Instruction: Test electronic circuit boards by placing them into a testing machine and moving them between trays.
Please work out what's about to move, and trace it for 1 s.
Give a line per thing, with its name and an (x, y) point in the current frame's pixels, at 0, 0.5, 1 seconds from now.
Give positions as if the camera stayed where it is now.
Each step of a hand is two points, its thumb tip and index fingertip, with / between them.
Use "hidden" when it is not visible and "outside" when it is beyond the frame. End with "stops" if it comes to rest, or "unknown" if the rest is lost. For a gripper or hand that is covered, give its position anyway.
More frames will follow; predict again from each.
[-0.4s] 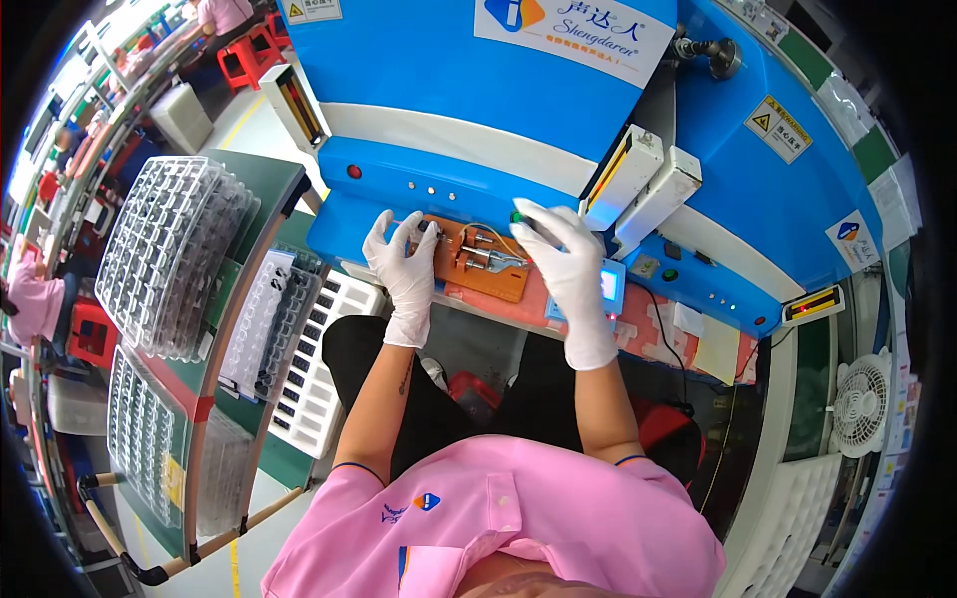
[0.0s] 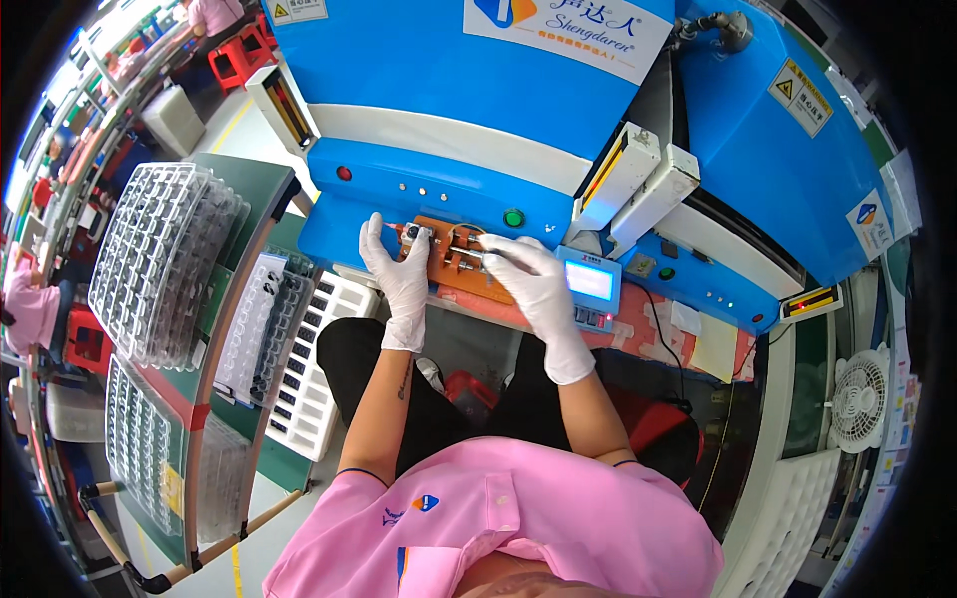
left hand: (423, 234)/(377, 215) (398, 232)/(362, 214) (349, 208)/(346, 205)
right hand: (485, 261)/(485, 239) (589, 348)/(583, 318) (754, 144)/(746, 144)

